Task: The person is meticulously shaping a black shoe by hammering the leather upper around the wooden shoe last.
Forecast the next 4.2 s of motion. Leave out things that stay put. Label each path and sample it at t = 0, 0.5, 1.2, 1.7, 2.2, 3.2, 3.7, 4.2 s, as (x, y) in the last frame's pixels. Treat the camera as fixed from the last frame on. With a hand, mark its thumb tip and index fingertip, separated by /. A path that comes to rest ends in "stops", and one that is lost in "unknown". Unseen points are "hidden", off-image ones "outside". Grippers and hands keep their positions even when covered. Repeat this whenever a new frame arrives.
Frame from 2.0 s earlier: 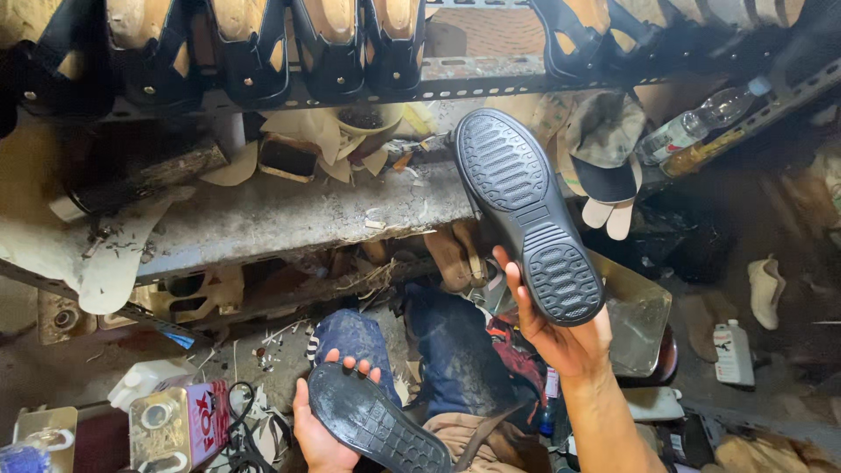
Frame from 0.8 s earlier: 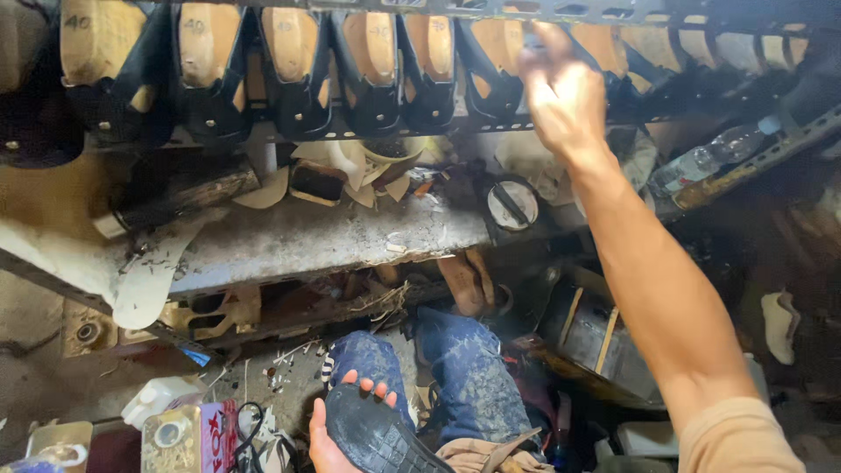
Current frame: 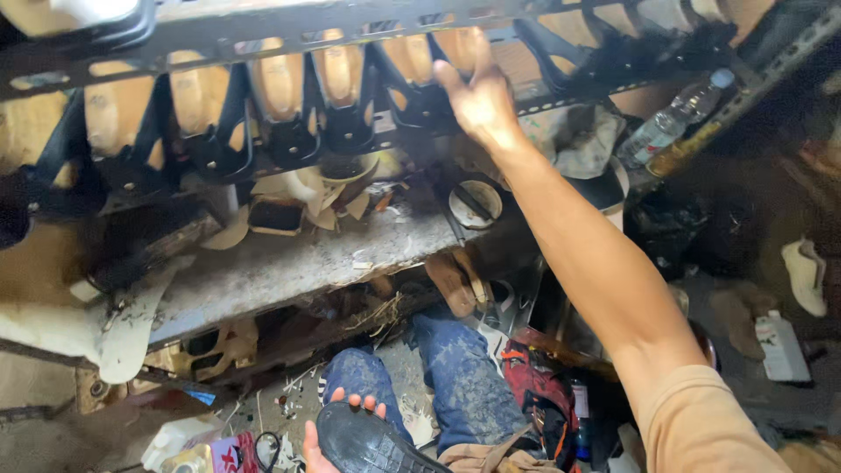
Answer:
black rubber sole: (368, 444) (347, 433) (331, 427) (332, 422) (345, 435) hidden hidden hidden
black soled shoe on wooden last: (562, 55) (565, 55) (521, 57) (525, 65) stops
black soled shoe on wooden last: (615, 42) (615, 42) (615, 42) (628, 38) (569, 53) (554, 59) stops
black leather shoe with sole: (703, 24) (703, 24) hidden hidden hidden hidden (695, 24) (724, 24)
left hand: (306, 432)/(340, 400) (295, 434)/(329, 401) (289, 426)/(317, 399) (299, 421)/(316, 397) (292, 438)/(323, 403) unknown
right hand: (440, 71)/(479, 37) (550, 44)/(580, 25) (504, 67)/(531, 33) (620, 27)/(652, 10) (554, 62)/(574, 35) (726, 87)/(742, 65) (680, 34)/(721, 7) (654, 81)/(681, 42)

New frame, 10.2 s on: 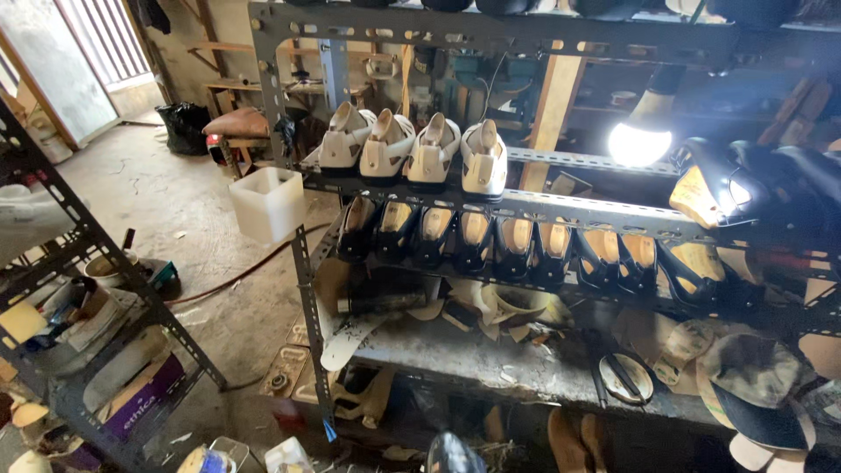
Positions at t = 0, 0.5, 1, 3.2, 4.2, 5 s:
black rubber sole: hidden hidden (473, 423) outside stops
black leather shoe with sole: hidden hidden (528, 384) (532, 161) stops
black leather shoe with sole: hidden hidden outside outside (596, 189) (586, 160)

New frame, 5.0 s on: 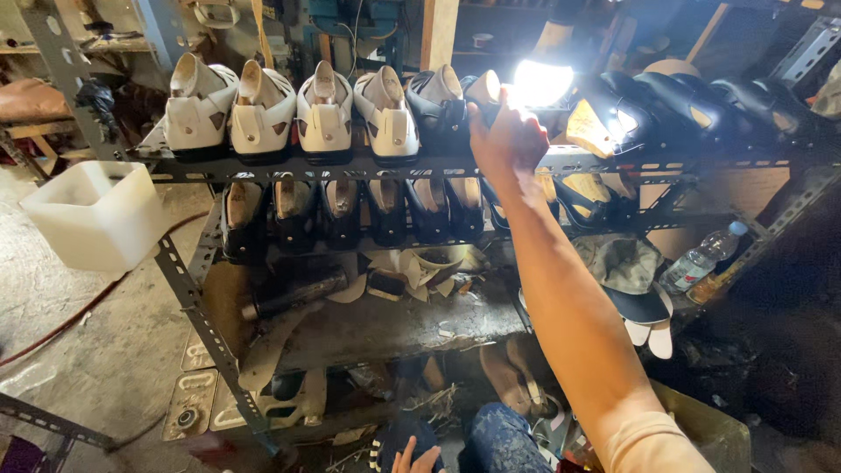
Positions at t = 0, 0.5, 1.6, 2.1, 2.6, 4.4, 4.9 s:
left hand: (448, 454)/(443, 444) (444, 462)/(441, 453) (409, 146)/(379, 114) (389, 145)/(370, 101) (465, 406)/(435, 369) unknown
right hand: (474, 111)/(504, 97) (479, 145)/(506, 108) outside outside outside outside outside

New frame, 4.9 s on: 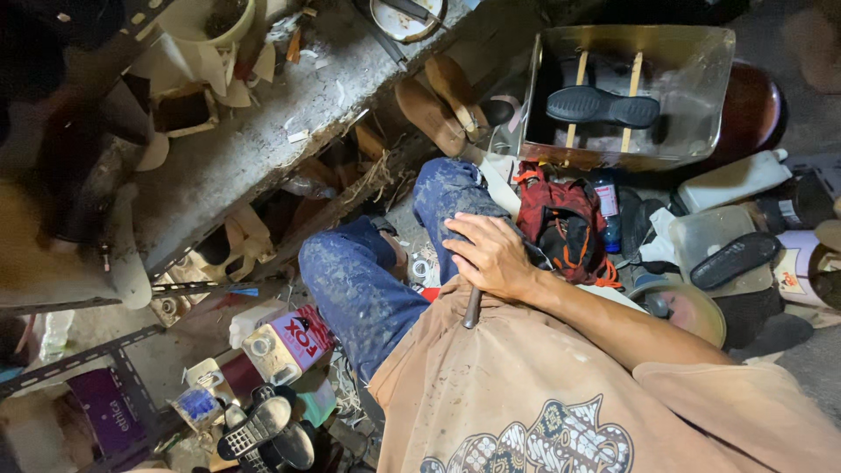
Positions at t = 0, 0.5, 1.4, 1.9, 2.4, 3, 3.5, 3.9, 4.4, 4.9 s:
black rubber sole: (602, 108) (602, 108) (604, 94) (607, 115) (465, 188) (381, 319) (373, 309) (355, 303) (357, 292) (353, 289)
right hand: (453, 261)/(447, 252) (503, 227)/(500, 222) (618, 119)/(611, 67) (615, 140)/(617, 94) (536, 162)/(527, 181) (485, 269)/(473, 253) unknown

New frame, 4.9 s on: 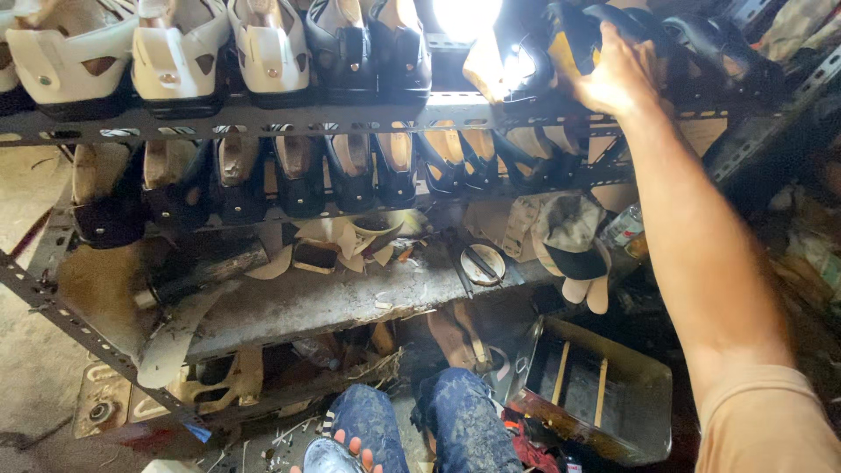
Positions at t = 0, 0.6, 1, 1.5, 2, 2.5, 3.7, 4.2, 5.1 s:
black rubber sole: (332, 460) outside outside outside outside outside (348, 433) stops
soleless black upper on wooden last: (581, 46) (745, 249) outside outside outside (489, 442) (420, 472) outside (418, 472)
left hand: (293, 470)/(342, 432) outside/(332, 451) outside/(357, 459) outside/(337, 461) outside/(350, 458) outside/(328, 436) (395, 460)/(356, 393) stops
right hand: (551, 70)/(610, 22) (799, 296)/(684, 253) outside outside outside (502, 462)/(460, 465) outside outside outside/(460, 472)

